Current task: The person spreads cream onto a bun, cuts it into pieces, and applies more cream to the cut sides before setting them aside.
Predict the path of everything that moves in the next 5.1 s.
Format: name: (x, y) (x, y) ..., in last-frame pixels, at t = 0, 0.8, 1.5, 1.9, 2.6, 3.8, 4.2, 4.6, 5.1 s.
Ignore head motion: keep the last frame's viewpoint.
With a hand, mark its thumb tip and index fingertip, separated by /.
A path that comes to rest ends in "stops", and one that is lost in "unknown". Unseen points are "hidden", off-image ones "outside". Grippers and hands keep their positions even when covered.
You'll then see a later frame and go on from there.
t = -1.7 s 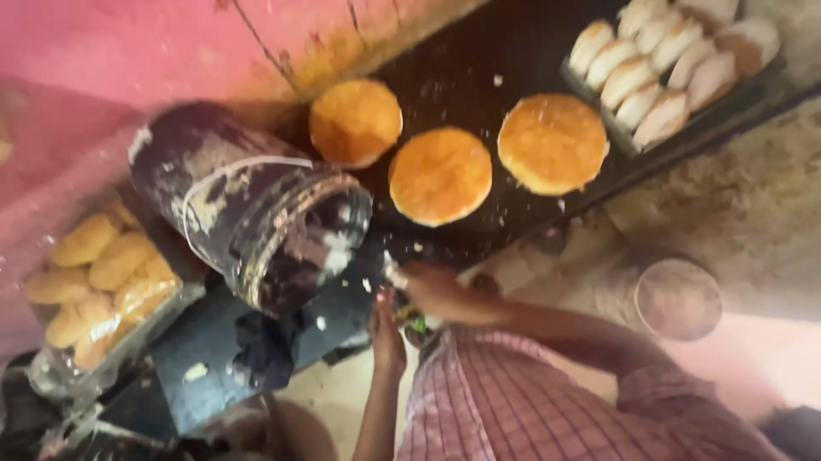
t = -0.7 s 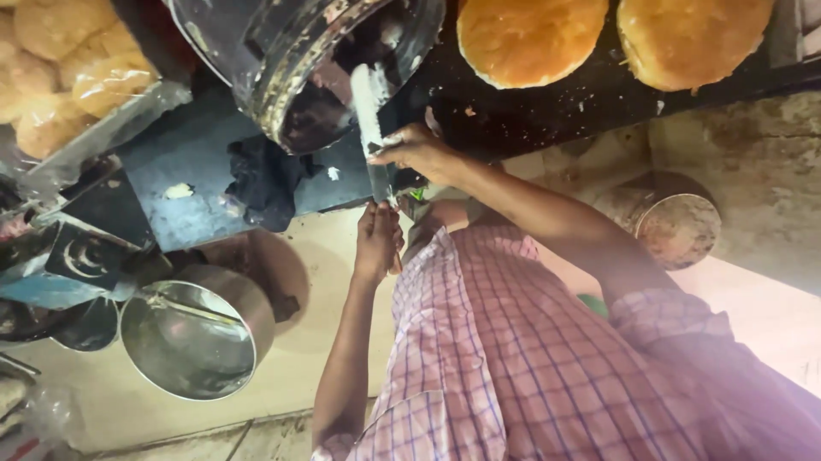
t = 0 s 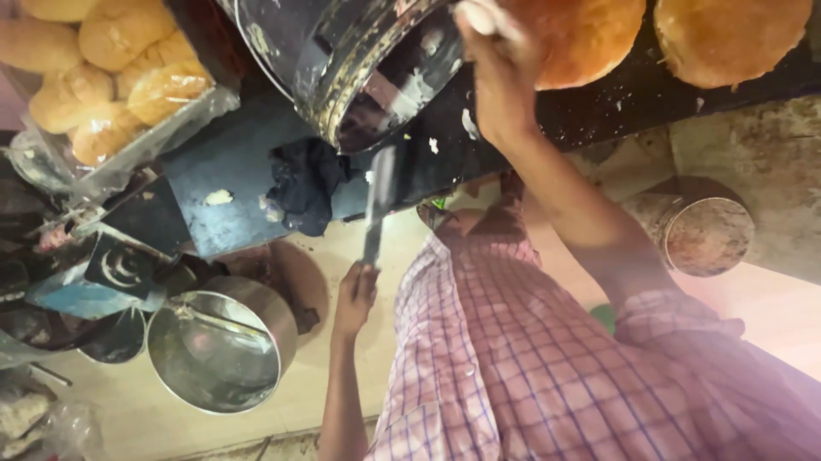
long knife with wooden handle: (376, 220) (427, 122) (544, 120) (721, 67) (662, 53) (651, 47) (651, 74) (638, 125) (682, 184)
left hand: (368, 265)/(377, 275) (428, 190)/(438, 189) (526, 167)/(554, 153) (539, 81)/(524, 83) (606, 101)/(583, 66) (616, 76)/(606, 33) (618, 74)/(607, 30) (616, 72)/(604, 31) (598, 81)/(576, 46)
right hand: (461, 53)/(461, 42) (471, 138)/(477, 117) (599, 180)/(601, 144) (717, 170)/(746, 125) (665, 121)/(676, 76) (660, 120)/(664, 80) (652, 159)/(667, 112) (638, 182)/(651, 147) (707, 217)/(709, 204)

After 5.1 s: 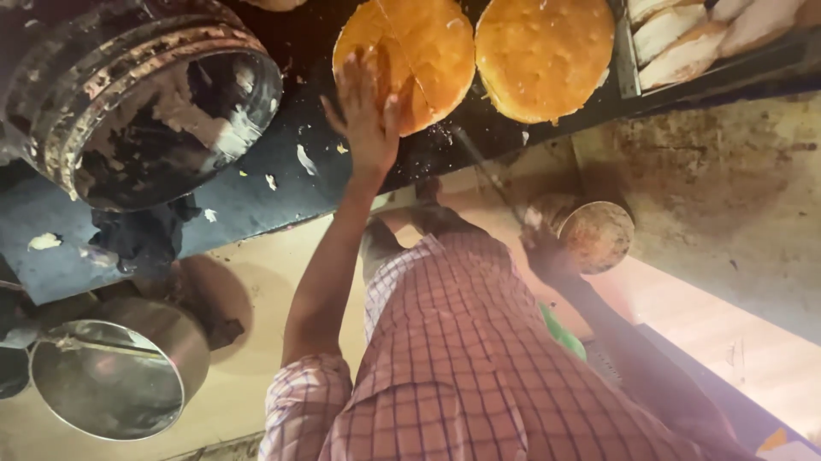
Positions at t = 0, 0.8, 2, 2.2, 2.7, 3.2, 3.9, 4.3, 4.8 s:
long knife with wooden handle: (498, 190) (439, 33) (370, 62) (369, 61) (371, 61) (380, 68) (413, 103) (448, 138) (495, 170)
round golden bun: (404, 64) (385, 80) (373, 68) stops
left hand: (392, 98)/(361, 65) (358, 121)/(351, 113) (417, 123)/(357, 62) (405, 119)/(356, 67) (389, 93)/(349, 50) (389, 92)/(352, 50) (391, 94)/(353, 48) (395, 96)/(354, 51) (359, 75)/(329, 43)
right hand: (518, 221)/(522, 208) (440, 75)/(441, 68) (418, 123)/(407, 88) (418, 121)/(406, 90) (421, 119)/(408, 87) (426, 124)/(409, 88) (456, 154)/(443, 125) (471, 175)/(465, 147) (532, 218)/(531, 196)

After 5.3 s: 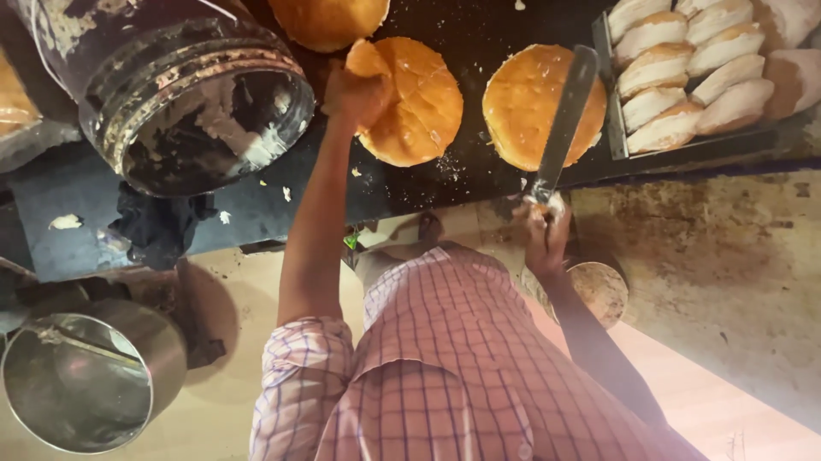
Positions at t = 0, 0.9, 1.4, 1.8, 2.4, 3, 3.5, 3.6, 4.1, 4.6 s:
long knife with wooden handle: (558, 147) (321, 165) (294, 163) (276, 161) (316, 184) (333, 201) (303, 160) (311, 189) (295, 195) (306, 198)
quarter wedge of bun: (367, 69) (226, 231) (133, 239) (130, 257) (224, 192) (222, 164) (224, 169) (219, 170) (192, 192) (94, 253)
left hand: (378, 76)/(358, 61) (193, 246)/(213, 222) (104, 255)/(124, 235) (88, 258)/(117, 234) (177, 187)/(217, 169) (185, 165)/(220, 146) (183, 171)/(219, 152) (178, 172)/(214, 154) (149, 196)/(183, 175) (43, 265)/(88, 233)
right hand: (536, 214)/(540, 198) (359, 197)/(349, 174) (262, 109)/(237, 85) (301, 173)/(298, 165) (350, 201)/(336, 192) (377, 215)/(359, 203) (343, 184)/(331, 173) (346, 197)/(331, 190) (334, 211)/(317, 203) (268, 109)/(253, 95)

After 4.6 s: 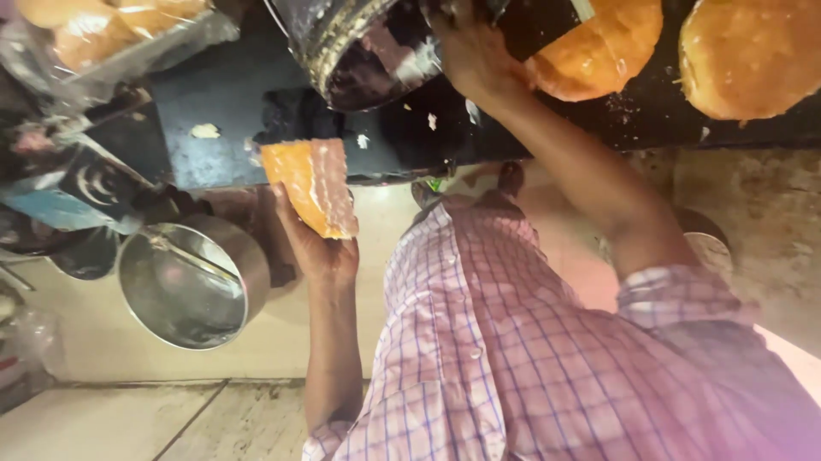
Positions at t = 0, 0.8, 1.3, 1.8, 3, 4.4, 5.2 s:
long knife with wooden handle: (509, 157) (536, 166) (582, 162) (618, 114) (534, 127) (506, 134) (532, 160)
quarter wedge of bun: (312, 184) (437, 138) (501, 124) (538, 122) (386, 100) (413, 170) (338, 221)
left hand: (275, 191)/(304, 162) (393, 128)/(429, 109) (471, 113)/(500, 89) (502, 109)/(533, 90) (374, 136)/(339, 89) (377, 162)/(405, 128) (296, 231)/(327, 192)
right hand: (458, 50)/(443, 32) (582, 190)/(573, 175) (617, 187)/(611, 177) (654, 155)/(650, 140) (550, 167)/(540, 144) (546, 147)/(537, 141) (442, 52)/(426, 34)

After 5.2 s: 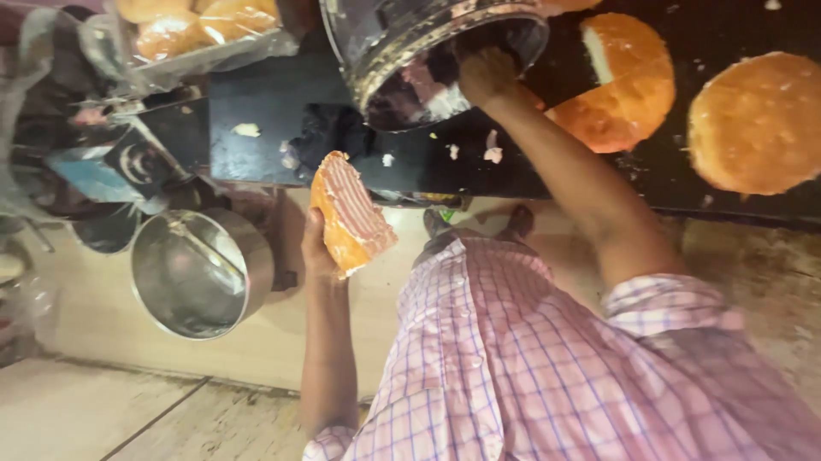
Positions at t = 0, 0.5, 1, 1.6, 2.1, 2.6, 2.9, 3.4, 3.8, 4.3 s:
long knife with wooden handle: (539, 180) (552, 197) (598, 177) (614, 201) (613, 191) (623, 144) (621, 132) (564, 198) (611, 224) outside
quarter wedge of bun: (349, 213) (399, 168) (506, 160) (529, 161) (526, 160) (527, 161) (520, 156) (504, 139) (564, 129) (740, 111)
left hand: (309, 214)/(343, 185) (359, 156)/(405, 140) (477, 129)/(519, 121) (501, 134)/(540, 128) (497, 133)/(534, 129) (500, 133)/(538, 126) (490, 129)/(532, 119) (474, 118)/(508, 102) (534, 94)/(581, 97) (751, 100)/(743, 86)
right hand: (471, 75)/(459, 56) (583, 226)/(574, 208) (635, 217)/(631, 213) (666, 221)/(656, 219) (650, 223)/(641, 206) (660, 174)/(657, 169) (648, 178)/(644, 169) (592, 217)/(586, 203) (652, 254)/(638, 243) outside

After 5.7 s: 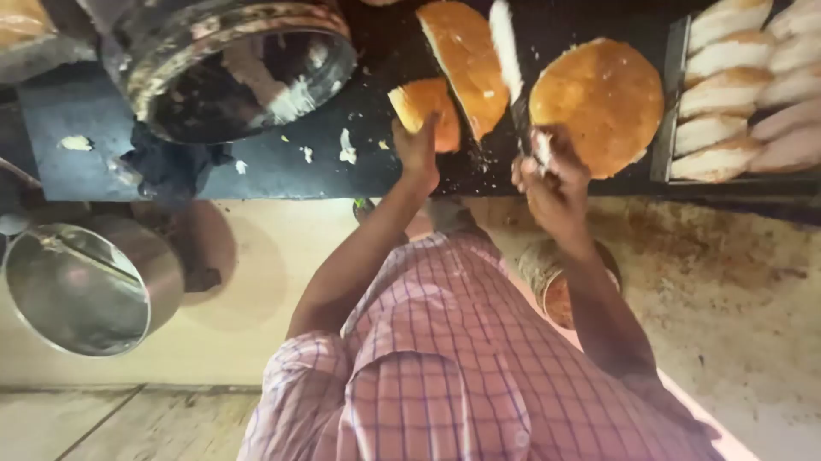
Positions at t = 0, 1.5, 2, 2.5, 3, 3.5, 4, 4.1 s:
long knife with wooden handle: (518, 109) (315, 94) (274, 95) (293, 127) (330, 144) (354, 90) (333, 161) (340, 164)
quarter wedge of bun: (426, 111) (188, 194) (173, 195) (217, 146) (255, 126) (279, 106) (266, 101) (267, 103)
left hand: (434, 120)/(415, 111) (173, 198)/(174, 184) (153, 197)/(157, 180) (184, 145)/(211, 132) (216, 122)/(251, 106) (237, 103)/(272, 82) (229, 106)/(266, 88) (230, 108)/(266, 91)
right hand: (526, 161)/(526, 141) (319, 114)/(321, 107) (275, 104)/(278, 90) (316, 170)/(311, 140) (355, 171)/(342, 154) (382, 130)/(366, 104) (375, 176)/(357, 165) (372, 171)/(359, 162)

